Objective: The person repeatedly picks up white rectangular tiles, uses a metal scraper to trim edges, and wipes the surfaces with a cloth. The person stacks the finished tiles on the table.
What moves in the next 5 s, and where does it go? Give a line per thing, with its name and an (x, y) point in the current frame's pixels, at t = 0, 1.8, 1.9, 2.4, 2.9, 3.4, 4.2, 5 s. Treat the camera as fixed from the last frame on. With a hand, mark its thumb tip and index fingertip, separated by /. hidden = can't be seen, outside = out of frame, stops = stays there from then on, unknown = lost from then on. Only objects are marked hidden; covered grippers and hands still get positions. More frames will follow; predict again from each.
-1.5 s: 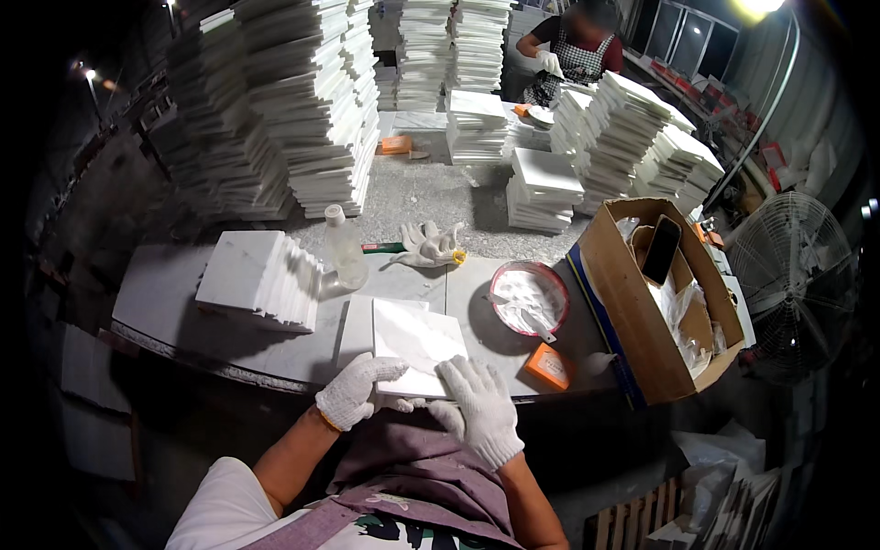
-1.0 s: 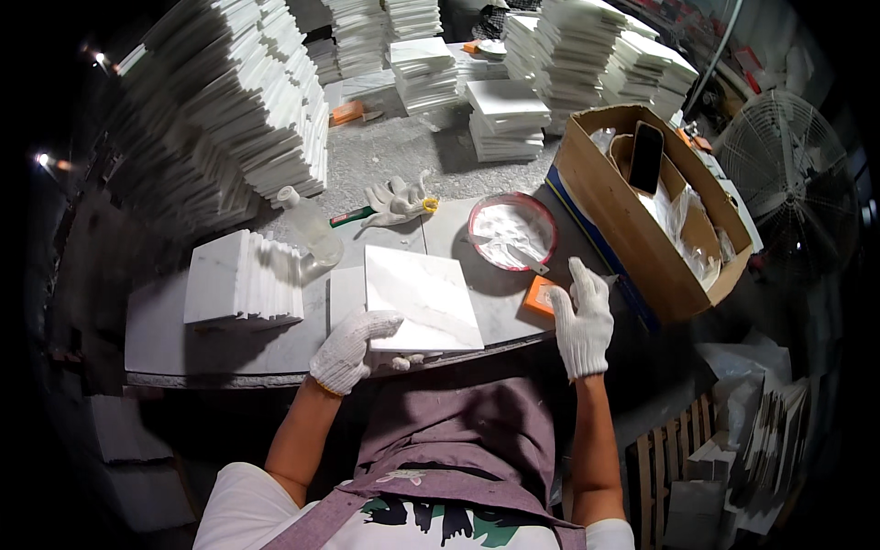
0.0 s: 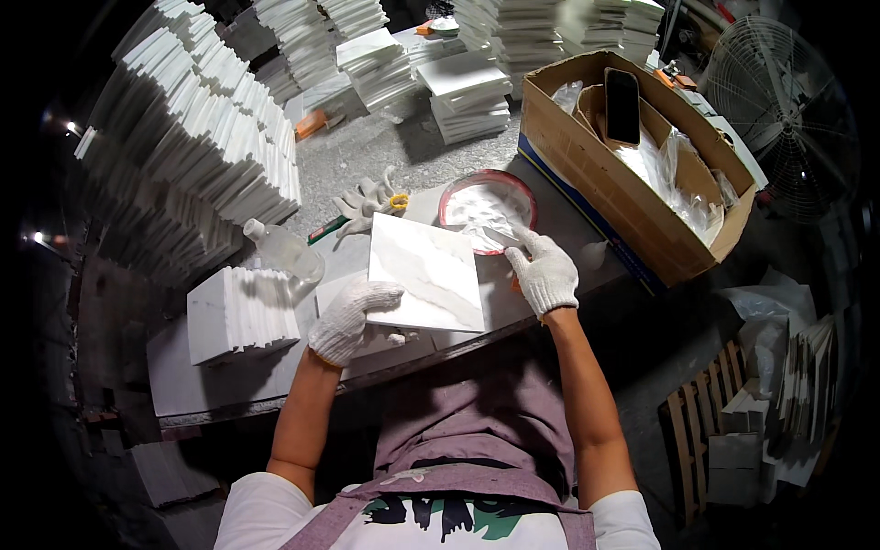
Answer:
white marble tile with grey veins: (425, 274) (425, 266) (423, 267) (408, 261) (388, 237) (375, 334) (388, 330) (390, 334)
flat metal scraper blade: (503, 239) (547, 277) (544, 277) (509, 240) (530, 237) (506, 333) (504, 338) (422, 289)
left hand: (385, 291)/(398, 288) (377, 283)/(396, 263) (371, 286)/(391, 269) (364, 280)/(381, 262) (359, 262)/(354, 238) (333, 341)/(342, 338) (354, 335)/(342, 336) (388, 316)/(379, 295)
right hand: (509, 252)/(518, 232) (557, 306)/(556, 286) (551, 306)/(551, 286) (528, 249)/(532, 238) (554, 263)/(554, 244) (518, 350)/(513, 343) (512, 350)/(510, 345) (454, 293)/(447, 278)

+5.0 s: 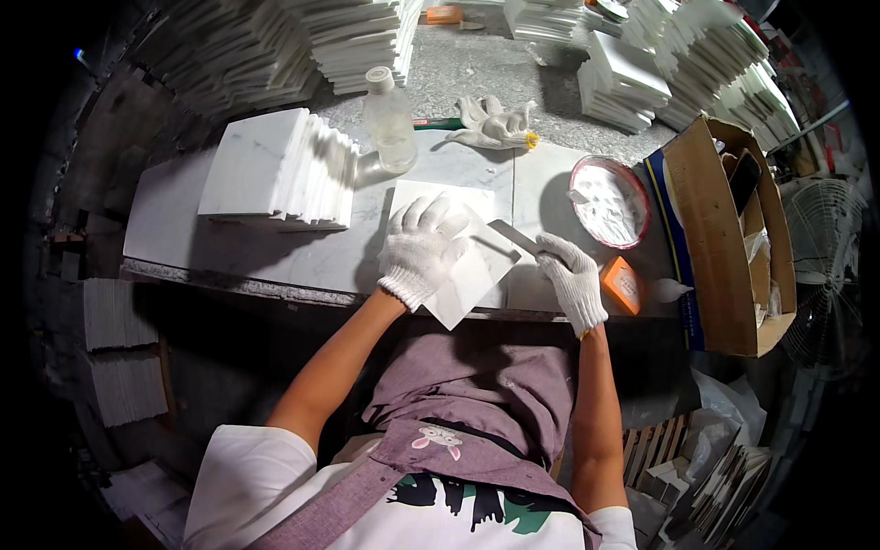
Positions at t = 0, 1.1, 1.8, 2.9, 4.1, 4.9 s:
flat metal scraper blade: (514, 238) (490, 255) (500, 252) (500, 258) (500, 256) (552, 316)
left hand: (462, 247)/(463, 222) (480, 223)/(477, 214) (479, 221)/(477, 215) (480, 220)/(478, 216) (478, 220)/(477, 213) (484, 222)/(485, 198)
right hand: (542, 258)/(539, 239) (525, 262)/(511, 248) (532, 275)/(521, 256) (512, 296)/(513, 278) (536, 276)/(522, 255) (559, 342)/(569, 323)

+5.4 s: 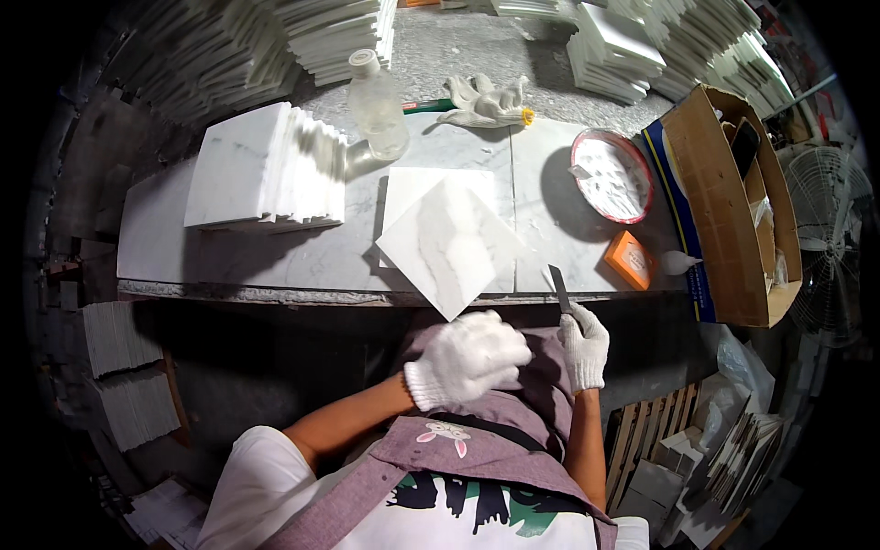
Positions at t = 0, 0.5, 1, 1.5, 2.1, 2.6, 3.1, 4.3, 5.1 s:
white marble tile with grey veins: (450, 246) (446, 239) (451, 237) (455, 241) (456, 231) (442, 321) (465, 386) (444, 229) (462, 250)
flat metal scraper blade: (560, 289) (599, 321) (613, 372) (607, 340) (598, 337) (592, 323) (516, 383) (595, 305) (572, 278)
left hand: (514, 380)/(526, 360) (477, 318)/(497, 282) (515, 277)/(522, 241) (488, 322)/(516, 284) (456, 278)/(468, 253) (418, 239)/(423, 235) (484, 324)/(478, 332) (420, 263)/(406, 220) (483, 295)/(510, 274)
right hand: (565, 318)/(567, 307) (586, 350)/(584, 342) (594, 393)/(594, 384) (590, 363)/(588, 354) (588, 355)/(584, 343) (591, 354)/(591, 330) (554, 391)/(544, 374) (584, 341)/(581, 314) (557, 308)/(553, 298)

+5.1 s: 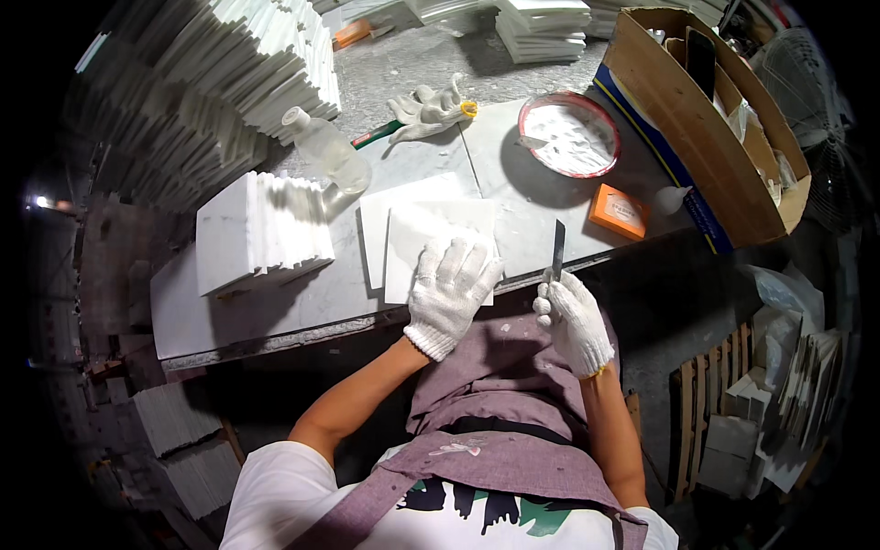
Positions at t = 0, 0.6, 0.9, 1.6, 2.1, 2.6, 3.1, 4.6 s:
flat metal scraper blade: (558, 249) (509, 213) (501, 211) (499, 211) (497, 206) (496, 206) (496, 208) (496, 230)
left hand: (478, 290)/(495, 263) (466, 214)/(461, 186) (468, 216)/(466, 194) (471, 218)/(470, 197) (470, 219)/(471, 197) (466, 213)/(465, 196) (468, 216)/(467, 198) (469, 222)/(470, 203)
right hand: (552, 283)/(547, 275) (511, 238)/(518, 211) (503, 240)/(511, 212) (501, 242)/(508, 203) (499, 235)/(500, 210) (495, 229)/(499, 206) (496, 236)/(501, 208) (495, 244)/(501, 210)

